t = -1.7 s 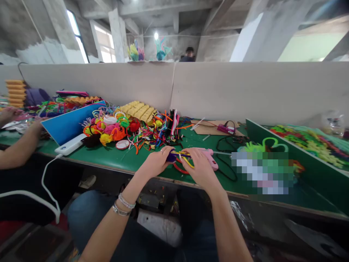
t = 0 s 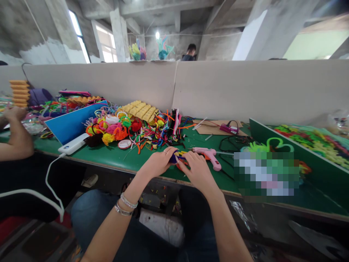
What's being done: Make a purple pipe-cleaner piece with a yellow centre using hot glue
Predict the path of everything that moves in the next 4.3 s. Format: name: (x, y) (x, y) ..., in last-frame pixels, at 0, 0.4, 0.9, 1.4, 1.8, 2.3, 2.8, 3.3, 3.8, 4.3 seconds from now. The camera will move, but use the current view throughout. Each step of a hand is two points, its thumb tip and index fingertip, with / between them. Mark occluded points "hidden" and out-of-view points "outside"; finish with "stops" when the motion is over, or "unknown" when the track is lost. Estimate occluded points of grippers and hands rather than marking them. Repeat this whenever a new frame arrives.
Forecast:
purple pipe-cleaner piece with yellow centre: (173, 158) (173, 158) (172, 155) (172, 154) (171, 152) (172, 150) (173, 150) (172, 151) (173, 157) (177, 155)
left hand: (173, 162)/(178, 149) (172, 163)/(177, 150) (172, 162)/(175, 145) (173, 162)/(171, 138) (167, 157)/(172, 141) (170, 158)/(182, 158) (166, 156)/(182, 156) (169, 157)/(176, 151) (177, 164)/(178, 149) (178, 162)/(179, 146)
right hand: (179, 160)/(180, 160) (178, 161)/(176, 161) (182, 160)/(179, 164) (182, 160)/(182, 168) (182, 159)/(182, 166) (184, 160)/(182, 162) (183, 161)/(182, 165) (183, 161)/(182, 165) (183, 161)/(184, 164) (188, 159)/(188, 164)

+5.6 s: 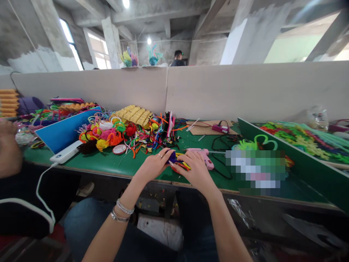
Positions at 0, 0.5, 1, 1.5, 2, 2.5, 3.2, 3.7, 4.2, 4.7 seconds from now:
purple pipe-cleaner piece with yellow centre: (172, 156) (172, 156) (172, 157) (172, 157) (171, 161) (167, 161) (165, 165) (166, 164) (162, 152) (164, 154)
left hand: (168, 163)/(173, 150) (173, 164)/(175, 149) (173, 164)/(175, 150) (174, 165)/(175, 151) (175, 167)/(176, 154) (171, 166)/(171, 158) (172, 175)/(169, 157) (170, 173)/(167, 159) (170, 159)/(164, 150) (172, 163)/(167, 152)
right hand: (174, 163)/(176, 160) (176, 160)/(177, 164) (177, 161)/(178, 164) (178, 160)/(178, 163) (178, 160)/(179, 165) (174, 160)/(174, 165) (170, 163)/(169, 166) (170, 161)/(171, 166) (201, 150)/(204, 153) (199, 158)/(209, 156)

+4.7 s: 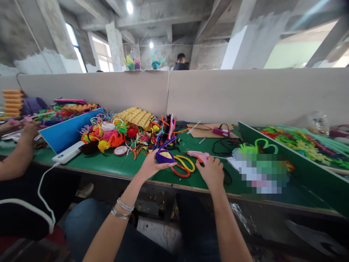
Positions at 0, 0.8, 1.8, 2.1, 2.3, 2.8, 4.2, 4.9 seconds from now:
purple pipe-cleaner piece with yellow centre: (165, 156) (164, 157) (163, 158) (163, 157) (163, 156) (162, 155) (159, 154) (158, 153)
pink hot glue gun: (201, 156) (201, 145) (188, 149) (188, 149) (188, 149) (189, 149) (194, 149) (197, 149)
left hand: (172, 165)/(167, 154) (171, 165)/(165, 151) (172, 166)/(164, 150) (172, 165)/(164, 150) (172, 163)/(163, 149) (171, 162)/(162, 148) (168, 162)/(159, 147) (167, 162)/(158, 146)
right hand: (199, 161)/(209, 159) (195, 153)/(205, 149) (188, 158)/(193, 151) (188, 158)/(193, 151) (188, 158)/(193, 151) (190, 158)/(193, 151) (194, 158)/(200, 153) (195, 158)/(201, 152)

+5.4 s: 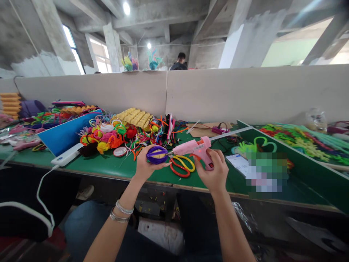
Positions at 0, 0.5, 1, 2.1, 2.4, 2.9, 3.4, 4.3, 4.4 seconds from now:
purple pipe-cleaner piece with yellow centre: (157, 154) (159, 157) (158, 156) (160, 156) (163, 156) (166, 161) stops
pink hot glue gun: (198, 148) (198, 147) (197, 147) (201, 153) stops
left hand: (167, 164)/(157, 148) (168, 166)/(158, 148) (168, 165)/(158, 148) (169, 166)/(160, 148) (173, 165)/(164, 150) (172, 168)/(165, 154) (170, 168)/(165, 155) (173, 170)/(167, 153) (174, 172)/(167, 153)
right hand: (196, 157)/(202, 152) (195, 156)/(203, 151) (196, 156)/(202, 152) (203, 158)/(207, 158) (207, 154)/(211, 151) (173, 162)/(173, 157) (172, 165)/(169, 161) (175, 164)/(176, 172) (175, 164)/(176, 172)

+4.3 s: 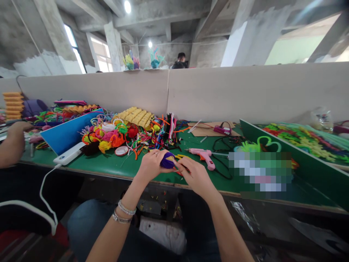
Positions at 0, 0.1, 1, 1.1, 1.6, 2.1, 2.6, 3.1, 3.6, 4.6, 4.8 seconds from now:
purple pipe-cleaner piece with yellow centre: (168, 161) (168, 161) (169, 162) (169, 162) (171, 163) (170, 163) (170, 165) stops
left hand: (175, 170)/(168, 153) (176, 171)/(168, 153) (177, 175)/(170, 153) (178, 175)/(170, 153) (179, 176)/(172, 155) (178, 176)/(172, 154) (177, 180)/(173, 158) stops
right hand: (177, 163)/(178, 171) (177, 164)/(178, 171) (177, 167)/(182, 177) (177, 168)/(181, 177) (178, 167)/(180, 176) (180, 170)/(186, 180) (182, 173)/(187, 186) (181, 174)/(190, 185) (182, 174)/(189, 184) (182, 175)/(187, 183) (182, 175)/(187, 182)

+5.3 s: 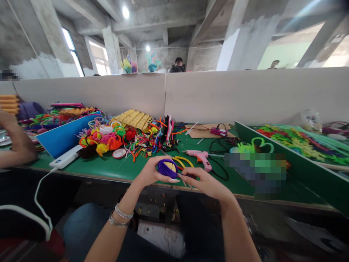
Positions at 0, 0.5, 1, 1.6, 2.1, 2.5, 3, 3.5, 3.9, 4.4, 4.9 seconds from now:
left hand: (174, 182)/(172, 162) (174, 183)/(171, 162) (174, 182)/(171, 162) (174, 182)/(171, 161) (174, 179)/(171, 161) (168, 178)/(170, 158) (170, 180)/(169, 157) (174, 177)/(169, 159) (174, 178)/(169, 159) (174, 174)/(169, 160) (173, 174)/(168, 158)
right hand: (179, 176)/(184, 183) (178, 176)/(184, 183) (178, 176)/(183, 182) (178, 176)/(183, 183) (178, 174)/(181, 182) (178, 178)/(177, 177) (178, 173)/(180, 178) (177, 171)/(176, 176) (177, 170)/(175, 176) stops

